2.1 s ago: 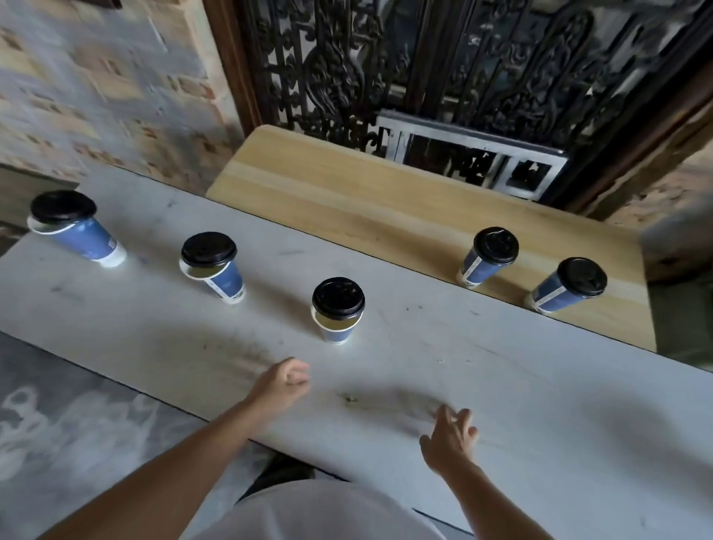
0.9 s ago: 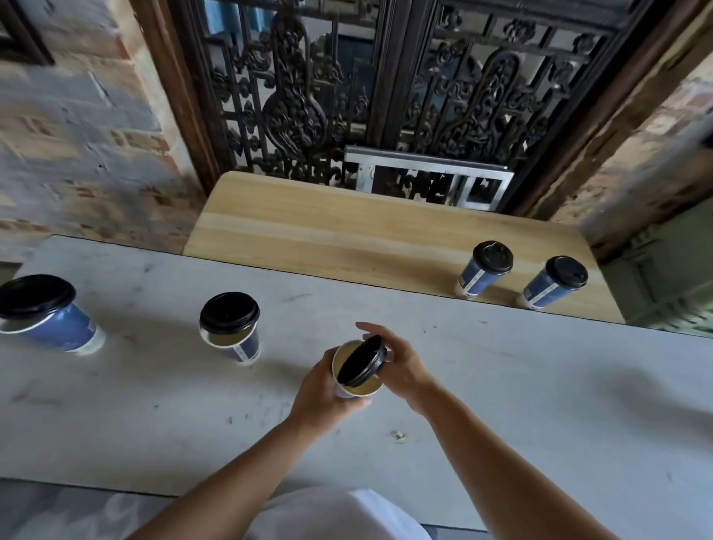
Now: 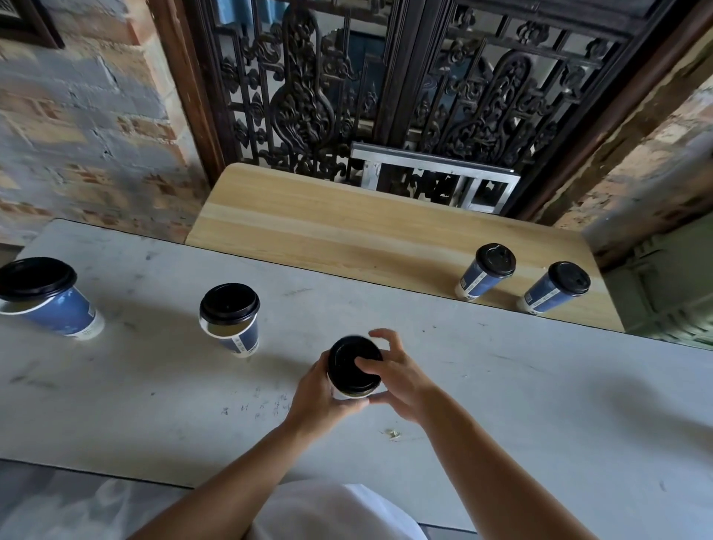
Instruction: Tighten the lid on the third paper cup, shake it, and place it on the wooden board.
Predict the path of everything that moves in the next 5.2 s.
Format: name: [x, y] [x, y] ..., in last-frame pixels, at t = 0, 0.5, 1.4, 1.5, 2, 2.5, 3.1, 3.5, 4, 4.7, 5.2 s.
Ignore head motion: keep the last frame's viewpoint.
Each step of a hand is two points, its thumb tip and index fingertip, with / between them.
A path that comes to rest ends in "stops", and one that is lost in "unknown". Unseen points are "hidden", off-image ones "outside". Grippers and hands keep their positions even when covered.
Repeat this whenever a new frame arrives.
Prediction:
blue paper cup: [354, 384] [352, 385] [359, 383] [357, 385] [359, 379] [361, 397] [371, 399] [370, 401] [377, 398] [370, 401] [368, 398]
black cup lid: [355, 363] [355, 375] [360, 372] [358, 372] [360, 370] [366, 363] [372, 386] [369, 389] [379, 386] [369, 392] [368, 383]
left hand: [366, 399]/[350, 356] [331, 362]/[350, 357] [333, 345]/[359, 353] [334, 347]/[357, 355] [332, 350]/[352, 353] [341, 348]/[346, 367] [352, 355]/[360, 373] [342, 364]/[350, 380] [356, 364]/[367, 370] [356, 353]/[357, 371] [346, 356]/[369, 376]
right hand: [356, 363]/[361, 337] [353, 379]/[347, 343] [383, 351]/[362, 356] [381, 351]/[363, 355] [387, 355]/[366, 358] [393, 358]/[371, 359] [406, 377]/[381, 374] [404, 379]/[380, 374] [413, 373]/[387, 372] [412, 373]/[380, 381] [410, 370]/[385, 372]

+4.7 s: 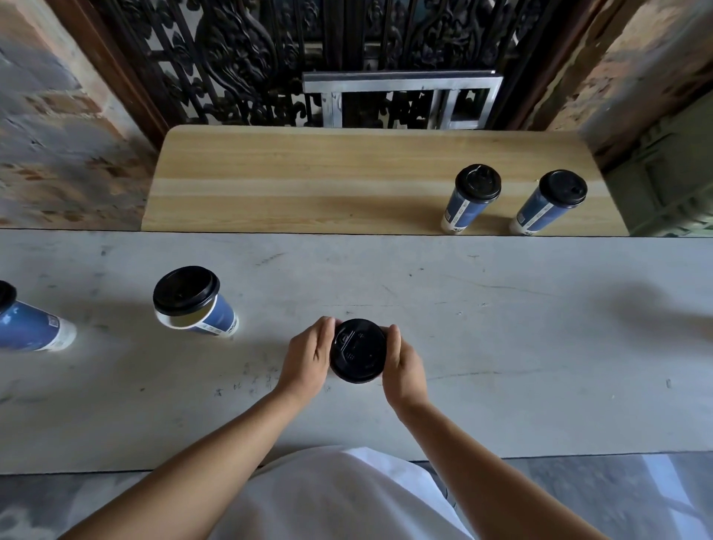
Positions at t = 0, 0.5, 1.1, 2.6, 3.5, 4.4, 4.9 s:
blue paper cup: [358, 360] [356, 358] [369, 360] [330, 147] [333, 189] [395, 230] [334, 205]
black cup lid: [358, 350] [356, 343] [357, 311] [318, 211] [314, 241] [367, 258] [315, 177]
left hand: [329, 318]/[338, 334] [324, 320]/[351, 336] [332, 321]/[358, 348] [332, 348]/[296, 336] stops
right hand: [395, 326]/[363, 339] [392, 323]/[366, 330] [357, 360]/[365, 335] [347, 188]/[304, 163] [350, 212]/[307, 191] [376, 255]/[393, 230] [324, 220]/[332, 196]

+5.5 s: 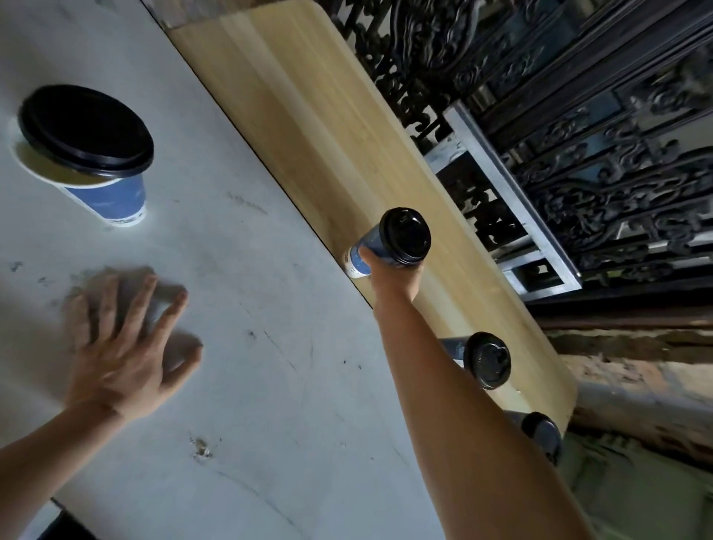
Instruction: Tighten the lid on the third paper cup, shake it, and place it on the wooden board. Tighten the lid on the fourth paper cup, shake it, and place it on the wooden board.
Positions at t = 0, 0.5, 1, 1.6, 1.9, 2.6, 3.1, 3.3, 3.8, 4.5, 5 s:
blue paper cup: [100, 187] [100, 187] [100, 187] [100, 187] [100, 187] [72, 177] [68, 169] [82, 179] [78, 177] [76, 176] [55, 191]
black cup lid: [86, 130] [86, 130] [86, 130] [86, 130] [86, 130] [86, 133] [68, 136] [83, 145] [84, 153] [83, 153] [58, 172]
left hand: [193, 344]/[175, 292] [194, 347]/[176, 292] [194, 345]/[180, 296] [120, 455]/[137, 395] [80, 329]/[78, 294] [58, 209]/[99, 142] [29, 160]/[92, 138] [80, 101]/[103, 130] [77, 99]/[89, 125] [71, 91]/[96, 123] [49, 99]/[71, 137]
right hand: [358, 248]/[402, 241] [348, 257]/[392, 249] [342, 320]/[381, 309] [235, 432]/[236, 420] [188, 349]/[189, 356] [44, 141]/[133, 109] [36, 159]/[117, 102] [61, 119]/[137, 111] [141, 161]/[120, 143] [144, 169]/[122, 161] [117, 184]/[79, 162]

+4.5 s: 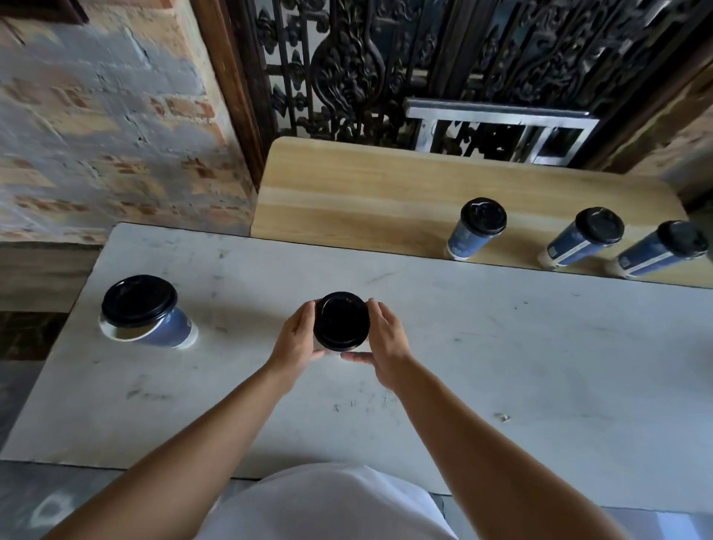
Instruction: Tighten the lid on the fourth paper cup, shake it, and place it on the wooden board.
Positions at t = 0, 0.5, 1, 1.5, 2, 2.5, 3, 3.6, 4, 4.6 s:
blue paper cup: [341, 335] [341, 349] [335, 346] [338, 350] [339, 353] [341, 350] [337, 356] [342, 354] [342, 364] [344, 365]
black cup lid: [341, 321] [341, 338] [336, 334] [339, 338] [340, 341] [342, 339] [339, 340] [344, 342] [345, 356] [346, 356]
left hand: [311, 300]/[332, 303] [305, 313]/[315, 322] [304, 314]/[325, 315] [303, 322]/[322, 329] [311, 317]/[330, 321] [309, 332]/[322, 334] [308, 318]/[318, 327] [311, 334]/[328, 332] [323, 325]/[325, 341] [320, 329]/[351, 323]
right hand: [365, 303]/[350, 309] [370, 318]/[345, 325] [366, 313]/[344, 320] [369, 329]/[348, 327] [372, 329]/[351, 328] [373, 331]/[356, 327] [368, 324]/[351, 324] [367, 332]/[354, 329] [368, 326]/[350, 335] [369, 328]/[351, 336]

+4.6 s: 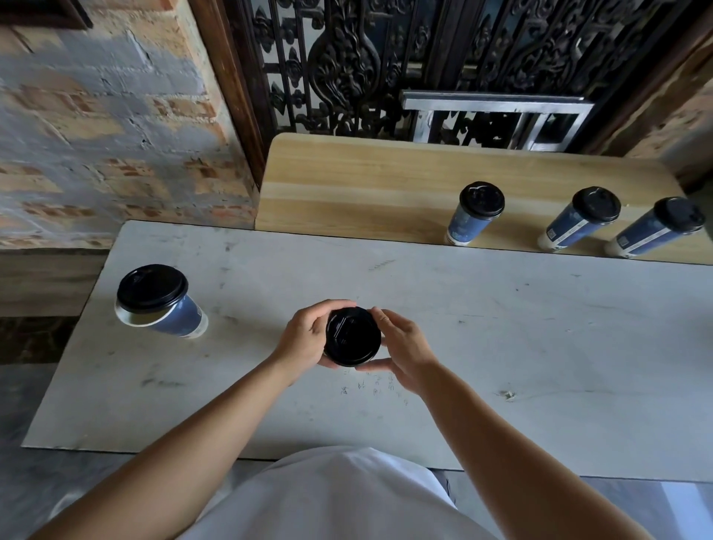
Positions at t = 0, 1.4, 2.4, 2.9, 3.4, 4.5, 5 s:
blue paper cup: [351, 345] [351, 336] [354, 266] [317, 210] [357, 127] [375, 209] [373, 166]
black cup lid: [352, 335] [352, 325] [358, 221] [292, 209] [350, 170] [355, 241] [369, 199]
left hand: [326, 310]/[356, 303] [353, 365]/[352, 301] [318, 325]/[287, 307] [325, 327]/[292, 319] stops
right hand: [373, 309]/[356, 318] [351, 363]/[361, 307] [368, 284]/[372, 280] [340, 242]/[338, 208] [370, 137]/[351, 121] [401, 232]/[398, 218] [382, 171]/[369, 164]

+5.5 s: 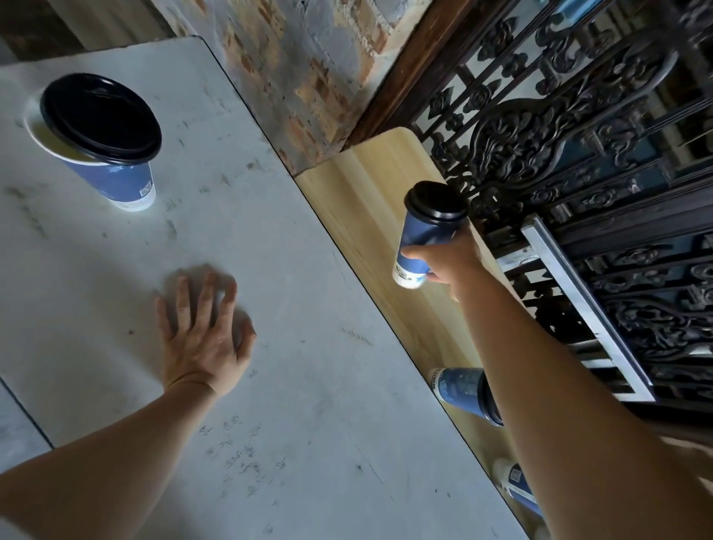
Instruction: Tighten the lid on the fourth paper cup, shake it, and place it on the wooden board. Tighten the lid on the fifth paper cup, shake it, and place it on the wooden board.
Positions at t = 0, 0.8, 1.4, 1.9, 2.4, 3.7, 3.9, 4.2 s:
blue paper cup: [424, 241] [404, 284] [390, 270] stops
black cup lid: [436, 202] [430, 275] [415, 260] stops
blue paper cup: [109, 169] [109, 169] [109, 169] [109, 169] [72, 171] [41, 228] [64, 236] [63, 220]
black cup lid: [101, 118] [101, 118] [101, 118] [101, 118] [88, 141] [51, 213] [77, 220] [70, 202]
left hand: [246, 328]/[227, 289] [243, 331]/[224, 287] [170, 356]/[201, 321] [37, 199]/[48, 213] [70, 112]/[97, 111] unknown
right hand: [401, 251]/[438, 225] [371, 298]/[415, 295] [219, 383]/[261, 367] [129, 249]/[124, 250] [83, 127]/[104, 122] [6, 245]/[59, 148] [9, 238]/[55, 147] [19, 225]/[49, 138]

